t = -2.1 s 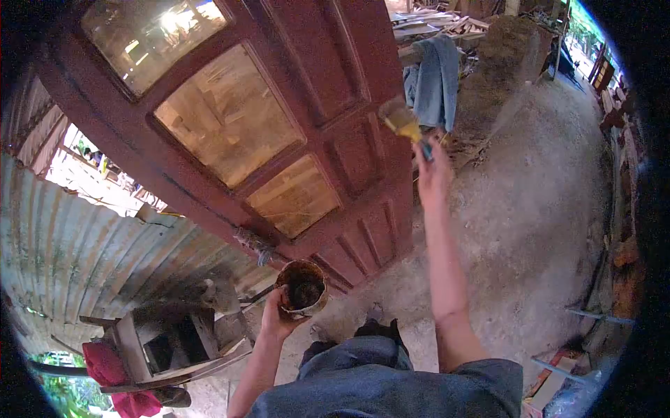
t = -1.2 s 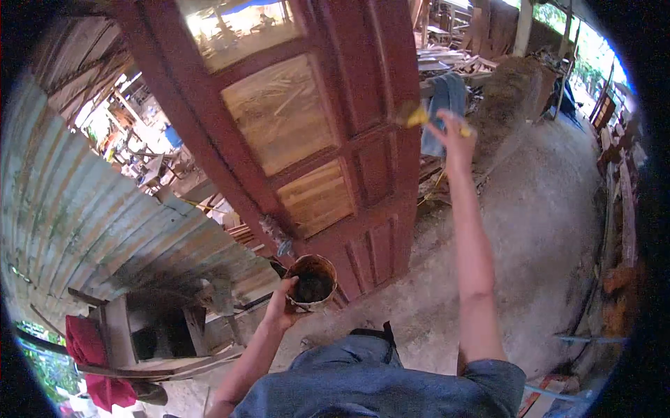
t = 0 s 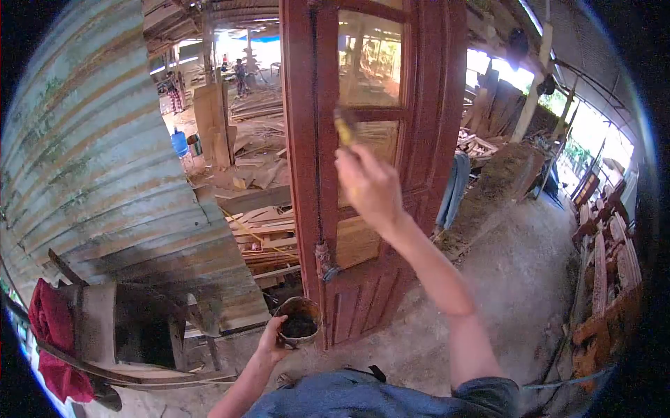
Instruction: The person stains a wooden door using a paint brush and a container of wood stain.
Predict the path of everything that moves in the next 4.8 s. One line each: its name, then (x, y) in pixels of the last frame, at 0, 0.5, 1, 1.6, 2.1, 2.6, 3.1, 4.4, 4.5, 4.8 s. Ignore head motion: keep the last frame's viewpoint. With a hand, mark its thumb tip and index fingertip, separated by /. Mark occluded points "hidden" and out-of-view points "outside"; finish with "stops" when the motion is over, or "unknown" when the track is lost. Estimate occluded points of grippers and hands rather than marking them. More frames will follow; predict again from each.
yellow-handled paint brush: (345, 134) (428, 129) (336, 26) (321, 223) (322, 130) (332, 222) (335, 111) (423, 130) (438, 130) (465, 51)
round container of wood stain: (298, 322) (295, 317) (292, 314) (283, 316) (293, 317) (290, 315) (291, 320) (314, 313) (316, 314) (325, 309)
left hand: (283, 316)/(295, 314) (279, 315)/(288, 312) (275, 310)/(284, 310) (270, 313)/(280, 310) (277, 313)/(287, 313) (275, 311)/(282, 309) (276, 314)/(286, 311) (300, 306)/(307, 307) (303, 307)/(309, 308) (313, 305)/(318, 304)
right hand: (346, 163)/(346, 152) (441, 132)/(435, 127) (344, 39)/(339, 27) (339, 250)/(329, 242) (330, 163)/(319, 155) (342, 235)/(336, 230) (341, 143)/(336, 132) (437, 133)/(430, 127) (451, 132)/(444, 127) (466, 64)/(465, 56)

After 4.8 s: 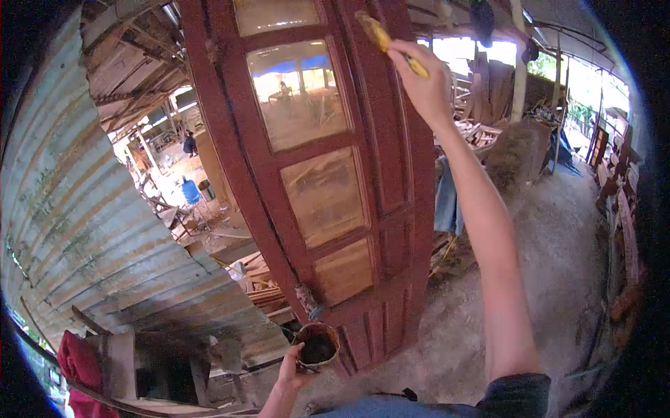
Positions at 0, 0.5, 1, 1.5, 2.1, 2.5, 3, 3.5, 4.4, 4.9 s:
yellow-handled paint brush: (387, 44) (387, 174) (414, 84) (418, 158) (415, 220) (402, 230) (421, 209) (423, 207) (426, 218) (417, 214)
round container of wood stain: (316, 346) (351, 341) (356, 321) (363, 316) (376, 305) (370, 313) (365, 319) (365, 320) (386, 308) (399, 310)
left hand: (302, 344)/(311, 341) (336, 336)/(344, 337) (343, 314)/(347, 314) (347, 311)/(354, 313) (363, 304)/(362, 300) (355, 312)/(362, 309) (349, 319)/(353, 317) (350, 321)/(354, 318) (376, 308)/(377, 304) (388, 310)/(384, 309)
right hand: (393, 59)/(390, 50) (397, 191)/(394, 184) (424, 87)/(422, 83) (393, 5)/(393, 4) (426, 237)/(423, 231) (420, 247)/(411, 241) (429, 223)/(424, 217) (433, 216)/(427, 212) (439, 234)/(434, 228) (422, 228)/(421, 222)

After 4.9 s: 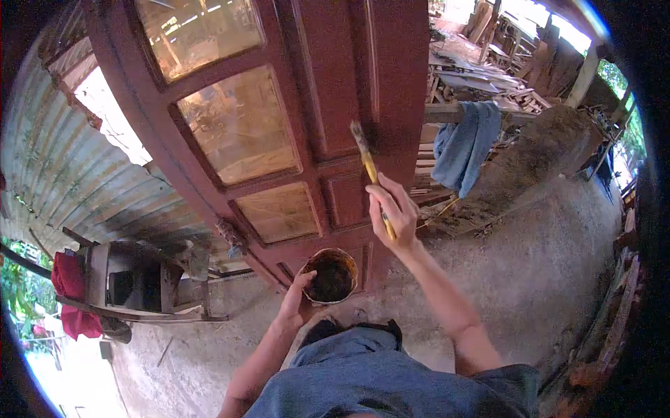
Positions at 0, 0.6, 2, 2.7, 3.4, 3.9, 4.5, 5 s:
yellow-handled paint brush: (372, 172) (354, 176) outside outside (441, 44) (444, 125) (438, 197) (484, 172)
round container of wood stain: (330, 277) (312, 273) (354, 241) (370, 238) (386, 241) (385, 233) (394, 243) (434, 229)
left hand: (312, 273)/(316, 267) (294, 267)/(307, 268) (338, 244)/(340, 238) (355, 240)/(354, 235) (373, 242)/(362, 237) (373, 233)/(361, 229) (386, 245)/(372, 242) (429, 234)/(409, 228)
right hand: (373, 193)/(371, 186) (358, 198)/(357, 191) outside outside (449, 40)/(439, 37) outside (451, 209)/(445, 205) (489, 175)/(483, 173)

